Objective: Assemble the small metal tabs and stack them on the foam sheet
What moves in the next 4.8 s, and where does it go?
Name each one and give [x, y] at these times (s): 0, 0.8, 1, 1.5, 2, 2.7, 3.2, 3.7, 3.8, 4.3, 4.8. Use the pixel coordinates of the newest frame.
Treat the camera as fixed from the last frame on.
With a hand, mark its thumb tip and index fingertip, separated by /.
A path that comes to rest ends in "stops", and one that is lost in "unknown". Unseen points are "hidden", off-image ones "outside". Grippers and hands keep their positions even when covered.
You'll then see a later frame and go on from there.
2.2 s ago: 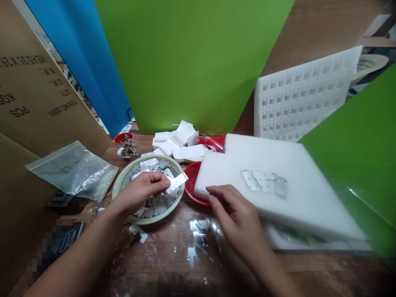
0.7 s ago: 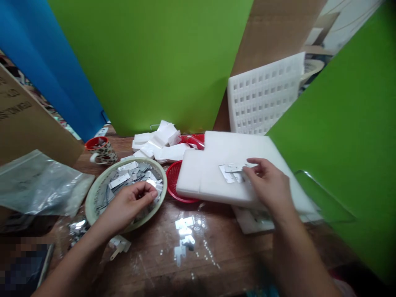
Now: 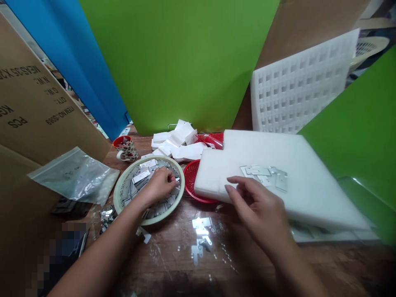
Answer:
small silver metal tab: hidden [181, 188] [185, 196] [196, 195] [267, 174] hidden hidden hidden hidden hidden hidden
small silver metal tab: hidden hidden hidden hidden hidden hidden hidden hidden hidden [183, 196] [192, 195]
left hand: [178, 182]/[173, 183] [175, 180]/[173, 182] [181, 190]/[177, 188] [186, 193]/[186, 189] [164, 184]/[162, 179] [164, 184]/[164, 181] [167, 188]/[166, 186] [173, 177]/[172, 174] [175, 176]/[172, 173] [178, 185]/[172, 189] [181, 194]/[181, 190]
right hand: [229, 188]/[228, 181] [192, 195]/[188, 195] [203, 201]/[194, 193] [209, 186]/[208, 180] [283, 166]/[283, 161] [252, 175]/[250, 170] [229, 186]/[227, 180] [206, 203]/[200, 194] [196, 206]/[192, 193] [190, 200]/[189, 201] [208, 196]/[204, 188]

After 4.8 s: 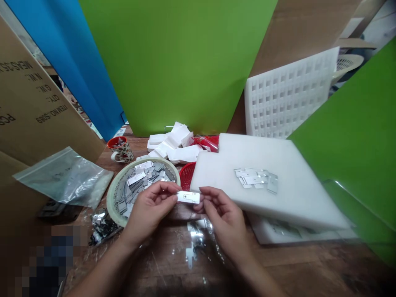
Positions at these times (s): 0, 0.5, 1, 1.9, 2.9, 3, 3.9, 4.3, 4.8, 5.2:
small silver metal tab: [188, 197] [240, 170] [250, 166] stops
small silver metal tab: hidden hidden hidden [163, 176] [193, 201] [196, 202] hidden hidden hidden hidden
small silver metal tab: hidden hidden hidden hidden hidden hidden hidden [158, 184] [169, 190] [173, 189]
left hand: [178, 196]/[177, 192] [172, 192]/[173, 186] [162, 191]/[163, 193] [162, 175]/[156, 178] [188, 200]/[181, 200] [190, 200]/[184, 200] [167, 197]/[166, 199] [158, 176]/[154, 179] [165, 180]/[161, 183] [166, 178]/[164, 187]
right hand: [204, 198]/[200, 190] [251, 172]/[250, 165] [258, 169]/[255, 166] [202, 198]/[196, 194] [205, 196]/[200, 186] [210, 192]/[205, 182] [214, 187]/[210, 184] [192, 199]/[186, 197] [177, 194]/[176, 192] [185, 194]/[182, 193]

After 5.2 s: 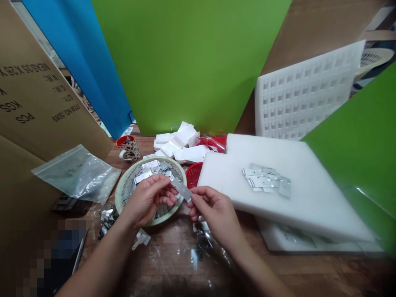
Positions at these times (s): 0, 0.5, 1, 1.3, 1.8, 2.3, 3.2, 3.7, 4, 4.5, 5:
small silver metal tab: [182, 190] [189, 200] [196, 203] [273, 168] [278, 171] stops
small silver metal tab: hidden hidden hidden hidden hidden hidden [195, 202] [200, 202] [210, 198] [277, 174] hidden
left hand: [173, 179]/[172, 187] [185, 194]/[180, 203] [187, 197]/[184, 207] [176, 192]/[174, 199] [174, 193]/[177, 192] [173, 187]/[173, 189] [188, 198]/[186, 197] [191, 199]/[191, 197] [190, 200]/[189, 196] [167, 193]/[169, 193] [170, 193]/[173, 193]
right hand: [193, 195]/[190, 194] [203, 199]/[200, 189] [205, 199]/[203, 191] [278, 178]/[270, 172] [278, 183]/[269, 177] [239, 197]/[232, 191] [213, 209]/[206, 199] [215, 197]/[208, 191] [226, 194]/[221, 184] [284, 182]/[279, 178] [273, 187]/[268, 181]

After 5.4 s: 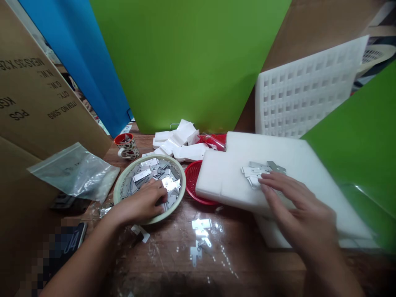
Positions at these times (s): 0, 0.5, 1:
left hand: [163, 207]/[165, 205] [163, 207]/[166, 208] [162, 183]/[160, 186]
right hand: [265, 188]/[261, 182] [264, 192]/[257, 184] [260, 195]/[255, 187]

